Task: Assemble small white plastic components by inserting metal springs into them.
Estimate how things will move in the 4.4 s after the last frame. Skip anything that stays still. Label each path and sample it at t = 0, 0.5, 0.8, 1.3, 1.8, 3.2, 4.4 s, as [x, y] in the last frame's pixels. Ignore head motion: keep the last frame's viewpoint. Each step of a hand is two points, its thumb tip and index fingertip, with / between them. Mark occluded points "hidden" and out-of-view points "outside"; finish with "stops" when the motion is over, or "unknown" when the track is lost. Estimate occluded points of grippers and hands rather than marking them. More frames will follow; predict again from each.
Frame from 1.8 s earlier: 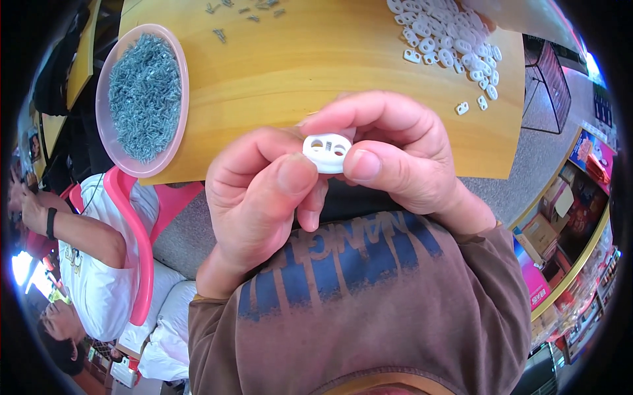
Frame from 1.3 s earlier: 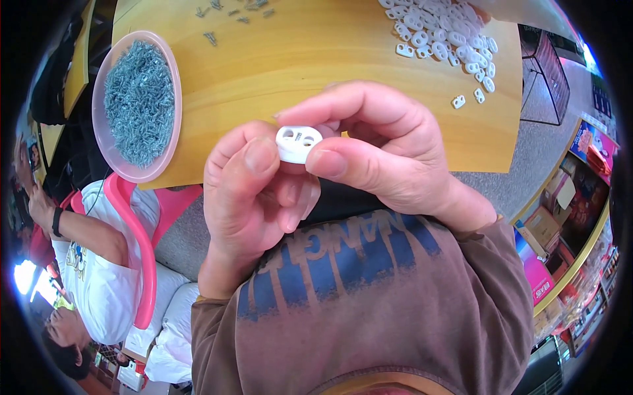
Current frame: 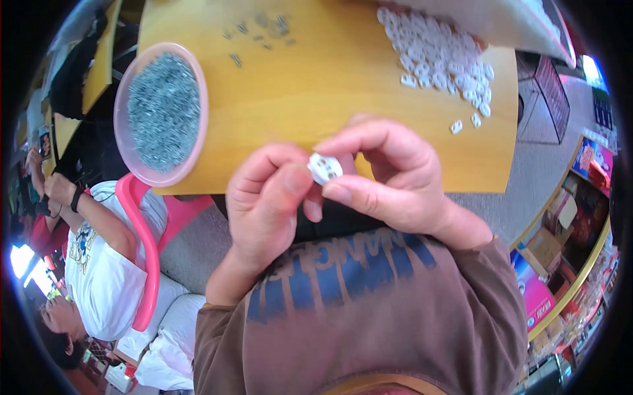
assembled white cord lock: [324, 169] [324, 153] [259, 63] hidden hidden hidden hidden
thin brass wire: hidden hidden [327, 134] [336, 135] [345, 135] stops
bunch of loose metal springs: [263, 29] [263, 29] [263, 29] [263, 29] [263, 29] [263, 29] [301, 19]
left hand: [294, 168]/[307, 170] [301, 153]/[317, 161] [233, 60]/[245, 83] [258, 52]/[269, 47] [316, 156]/[317, 148] [263, 56]/[259, 44] [332, 79]/[286, 27]
right hand: [334, 190]/[324, 150] [330, 175]/[319, 141] [336, 118]/[321, 88] [321, 153]/[310, 133] outside [449, 164]/[447, 156] [431, 153]/[432, 143]

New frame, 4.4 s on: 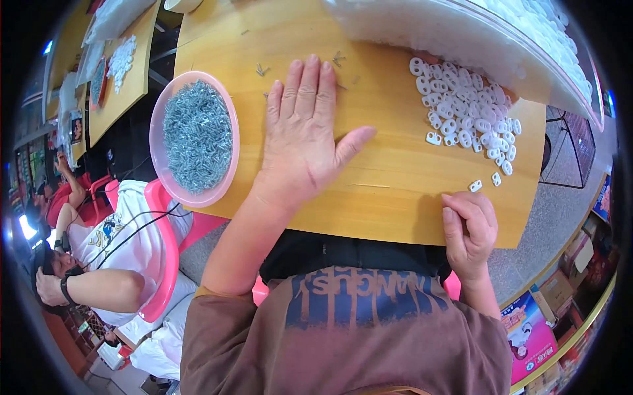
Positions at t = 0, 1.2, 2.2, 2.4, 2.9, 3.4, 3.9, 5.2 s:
bunch of loose metal springs: [334, 63] [317, 73] [317, 73] [317, 73] [310, 73] stops
left hand: [362, 126]/[319, 66] [306, 19]/[245, 13] [414, 134]/[401, 74] [393, 144]/[376, 83] [345, 121]/[291, 69] [373, 143]/[346, 92] [423, 157]/[438, 143] [403, 227]/[410, 228]
right hand: [449, 209]/[451, 200] [449, 207]/[451, 200] [448, 210]/[451, 202] [449, 210]/[451, 201] [449, 208]/[450, 200] [449, 210]/[450, 201] [455, 226]/[458, 217] [434, 235]/[420, 211]

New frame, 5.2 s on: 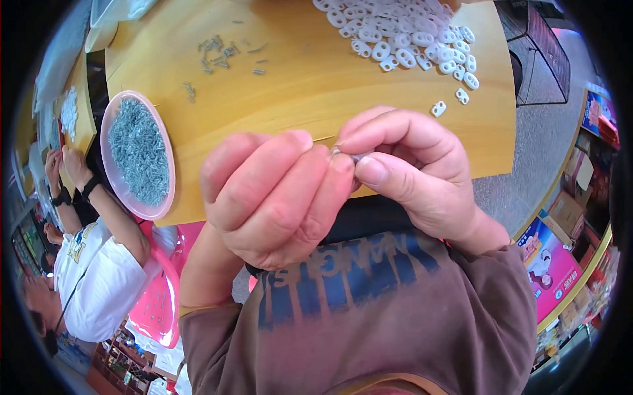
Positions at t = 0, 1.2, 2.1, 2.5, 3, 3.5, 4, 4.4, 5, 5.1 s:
small metal spring: [348, 157] hidden [260, 161] [265, 181] [268, 176] [261, 178] [254, 171] [256, 169] [262, 170] [261, 166]
white two-hole plunger insert: hidden [257, 157] [246, 159] [262, 165] [264, 167] [265, 169] [260, 161] [262, 162] [258, 164] [255, 162]
left hand: [340, 171]/[340, 169] [238, 169]/[245, 155] [215, 176]/[216, 146] [235, 182]/[231, 154] [249, 181]/[236, 159] [250, 180]/[239, 164] [246, 176]/[236, 156] [249, 177]/[238, 156] [241, 179]/[235, 153] [238, 179]/[232, 152]
right hand: [376, 169]/[349, 144] [332, 58]/[309, 43] [274, 167]/[253, 112] [277, 181]/[254, 129] [282, 177]/[256, 134] [271, 174]/[251, 142] [265, 170]/[254, 137] [274, 160]/[265, 144] [279, 177]/[272, 139] [282, 179]/[275, 142]

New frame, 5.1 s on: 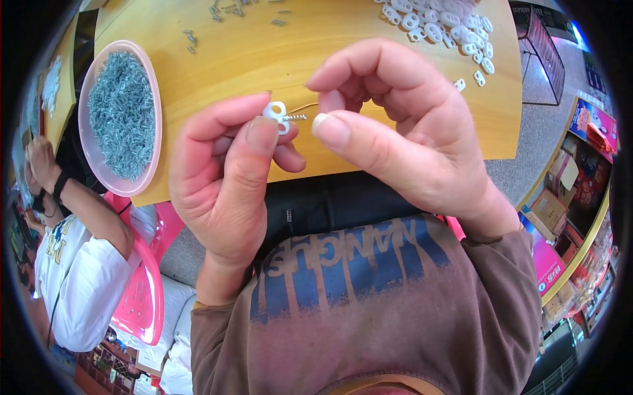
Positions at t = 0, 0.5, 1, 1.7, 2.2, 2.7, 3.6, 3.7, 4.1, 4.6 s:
small metal spring: [295, 118] [294, 116] [293, 116] [301, 113] [325, 109] [323, 108] [334, 116] [330, 114] [327, 113] [335, 116]
white two-hole plunger insert: [277, 118] [285, 120] [282, 115] [288, 112] [308, 111] [308, 110] [319, 122] [316, 120] [311, 121] [319, 123]
white oval cord lock housing: hidden hidden hidden [458, 45] [399, 72] [379, 89] [360, 96] [357, 98] [371, 75] [368, 102]
left hand: [263, 132]/[254, 98] [274, 130]/[264, 105] [267, 122]/[263, 98] [271, 117]/[270, 88] [291, 122]/[292, 73] [299, 125]/[291, 71] [324, 142]/[306, 84] [321, 138]/[300, 82] [317, 141]/[295, 87] [323, 143]/[305, 88]
right hand: [327, 133]/[319, 88] [316, 125]/[320, 131] [441, 55]/[446, 39] [451, 42]/[453, 32] [434, 75]/[389, 36] [401, 90]/[362, 59] [393, 84]/[367, 74] [390, 85]/[362, 76] [401, 74]/[357, 60] [396, 73]/[368, 84]

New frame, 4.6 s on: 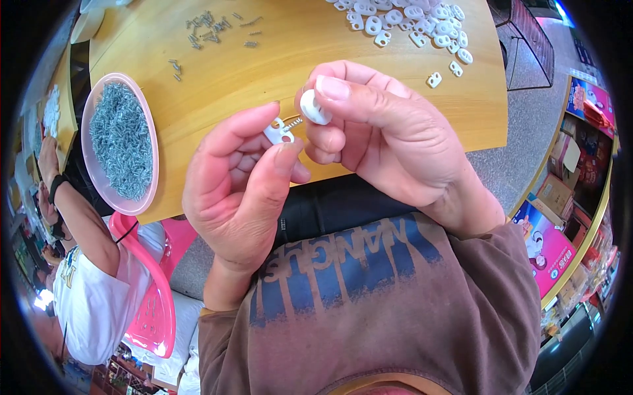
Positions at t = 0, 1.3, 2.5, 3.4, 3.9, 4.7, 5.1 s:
small metal spring: [293, 124] [284, 134] [293, 120] [295, 122] [300, 122] [295, 128] [305, 126]
white two-hole plunger insert: [279, 132] [273, 137] [279, 133] [286, 138] [292, 139] [292, 146] [303, 145]
white oval cord lock housing: [315, 107] [295, 116] [292, 117] [294, 120] [299, 119] [293, 126] [303, 123]
left hand: [285, 149]/[264, 103] [282, 148]/[258, 112] [279, 148]/[268, 105] [295, 156]/[266, 108] [286, 153]/[259, 107] [287, 151]/[253, 124] [296, 150]/[263, 129]
right hand: [336, 76]/[315, 91] [319, 97]/[309, 96] [325, 115]/[303, 100] [326, 130]/[298, 102] [330, 125]/[302, 104] [317, 133]/[297, 118] [326, 127]/[310, 110]

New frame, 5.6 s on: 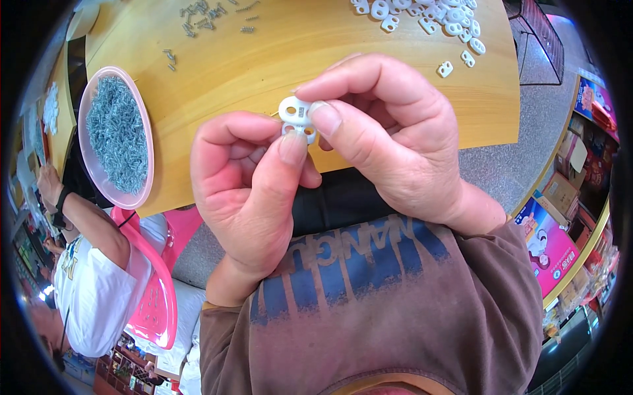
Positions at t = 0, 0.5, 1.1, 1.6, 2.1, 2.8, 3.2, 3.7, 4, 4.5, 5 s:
small metal spring: [301, 115] [309, 117] [314, 130] [294, 135] [289, 129] [285, 132] [291, 142] [299, 155] [302, 158] [291, 129] [294, 133]
white two-hole plunger insert: [299, 133] [307, 136] [314, 149] [299, 156] [292, 150] [290, 153] [294, 161] [299, 172] [296, 162] [293, 146] [295, 150]
white oval cord lock housing: [299, 111] [307, 114] [314, 130] [294, 135] [289, 128] [286, 132] [291, 142] [299, 156] [302, 158] [292, 130] [294, 134]
left hand: [291, 139]/[263, 123] [298, 148]/[270, 120] [318, 162]/[279, 98] [305, 170]/[266, 104] [300, 165]/[267, 100] [284, 170]/[264, 109] [291, 175]/[272, 117] [295, 185]/[280, 129] [296, 183]/[288, 136] [284, 164]/[273, 110] [289, 166]/[273, 108]
right hand: [321, 117]/[303, 98] [331, 121]/[312, 101] [341, 143]/[317, 114] [329, 163]/[293, 110] [321, 142]/[289, 102] [316, 169]/[283, 113] [318, 172]/[292, 123] [326, 178]/[300, 141] [324, 180]/[301, 148] [313, 157]/[291, 113] [322, 157]/[292, 118]

